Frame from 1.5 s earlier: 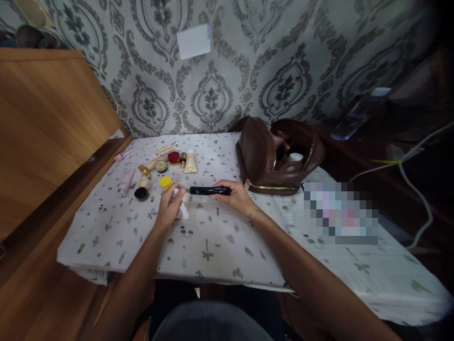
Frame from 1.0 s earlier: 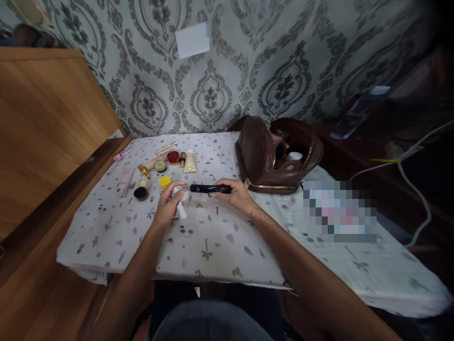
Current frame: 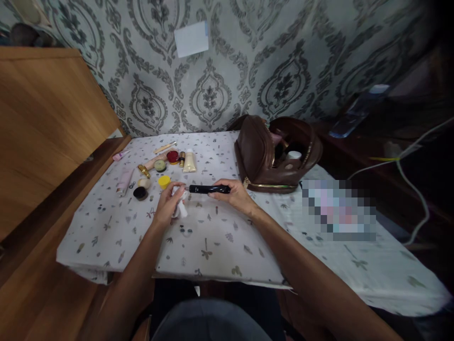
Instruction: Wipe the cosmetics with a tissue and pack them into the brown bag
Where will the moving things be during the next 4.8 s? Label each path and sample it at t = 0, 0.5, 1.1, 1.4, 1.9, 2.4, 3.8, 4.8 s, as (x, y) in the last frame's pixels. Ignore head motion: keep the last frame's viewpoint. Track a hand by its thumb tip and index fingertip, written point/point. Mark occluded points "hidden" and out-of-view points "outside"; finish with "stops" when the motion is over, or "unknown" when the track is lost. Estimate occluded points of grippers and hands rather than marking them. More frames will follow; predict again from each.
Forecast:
black cosmetic tube with silver cap: (206, 189) (205, 190) (204, 191) (203, 191) (201, 193) (187, 191) (198, 203) (197, 206)
white tissue: (181, 205) (182, 205) (182, 205) (182, 205) (181, 205) (190, 212) (188, 205) (188, 204)
left hand: (185, 186)/(185, 187) (183, 184)/(182, 190) (185, 186)/(183, 188) (184, 187)/(182, 187) (183, 189)/(181, 190) (195, 192)/(195, 189) (186, 200)/(186, 185) (185, 206)/(192, 196)
right hand: (209, 194)/(212, 192) (208, 194)/(211, 194) (207, 193)/(211, 196) (206, 194)/(209, 196) (206, 195)/(211, 200) (196, 202)/(193, 202) (208, 197)/(207, 200) (210, 209)/(209, 209)

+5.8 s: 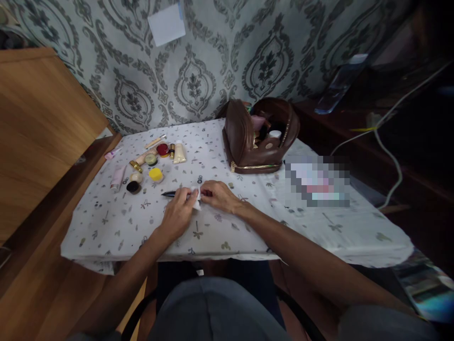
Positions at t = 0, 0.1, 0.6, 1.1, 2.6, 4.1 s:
black cosmetic tube with silver cap: (172, 194) (170, 195) (181, 195) (177, 190) (187, 191) (178, 188)
white tissue: (196, 199) (192, 198) (167, 196) (194, 198) (181, 193) (190, 199)
left hand: (189, 202)/(199, 190) (185, 201)/(194, 190) (161, 201)/(168, 190) (184, 205)/(195, 193) (173, 199)/(182, 185) (183, 200)/(193, 193)

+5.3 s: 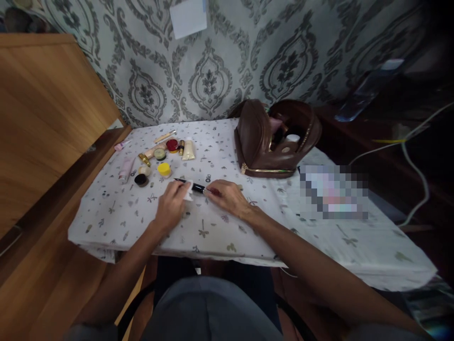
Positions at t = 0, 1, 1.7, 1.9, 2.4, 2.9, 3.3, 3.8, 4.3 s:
black cosmetic tube with silver cap: (194, 187) (192, 184) (196, 186) (192, 183) (192, 180) (194, 182) (188, 178) (195, 185) (221, 167)
white tissue: (188, 191) (176, 182) (192, 189) (182, 183) (205, 194) (182, 182) (209, 191) (185, 189) (205, 196)
left hand: (181, 194)/(190, 183) (171, 184)/(178, 174) (184, 191)/(196, 182) (177, 186)/(186, 176) (195, 198)/(206, 186) (176, 186)/(183, 175) (202, 193)/(210, 182) (186, 190)/(185, 184) (219, 181)/(211, 189)
right hand: (206, 191)/(206, 193) (207, 191)/(204, 188) (208, 194)/(206, 191) (208, 191)/(206, 190) (209, 190)/(208, 191) (209, 191)/(207, 190) (207, 187)/(211, 193) (209, 181)/(214, 186) (219, 178)/(214, 180)

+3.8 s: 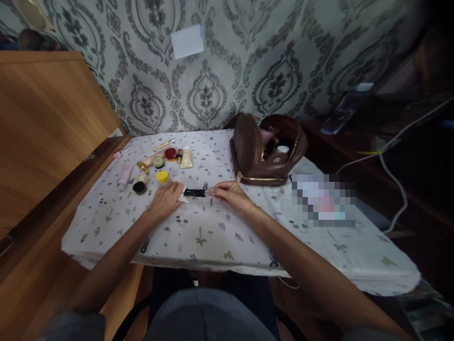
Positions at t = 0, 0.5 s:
black cosmetic tube with silver cap: (194, 192) (218, 175)
white tissue: (183, 196) (203, 203)
left hand: (184, 197)/(183, 191) (216, 188)/(209, 196)
right hand: (207, 189)/(211, 193) (217, 185)/(212, 187)

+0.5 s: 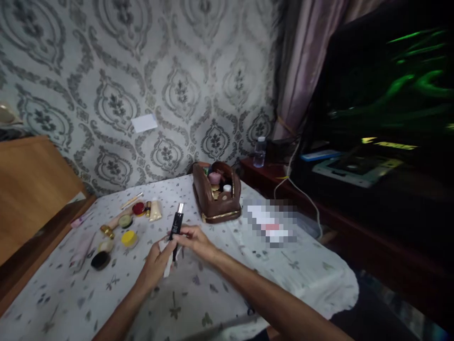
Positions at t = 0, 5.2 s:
right hand: (173, 237)/(172, 239) (205, 162)/(204, 161)

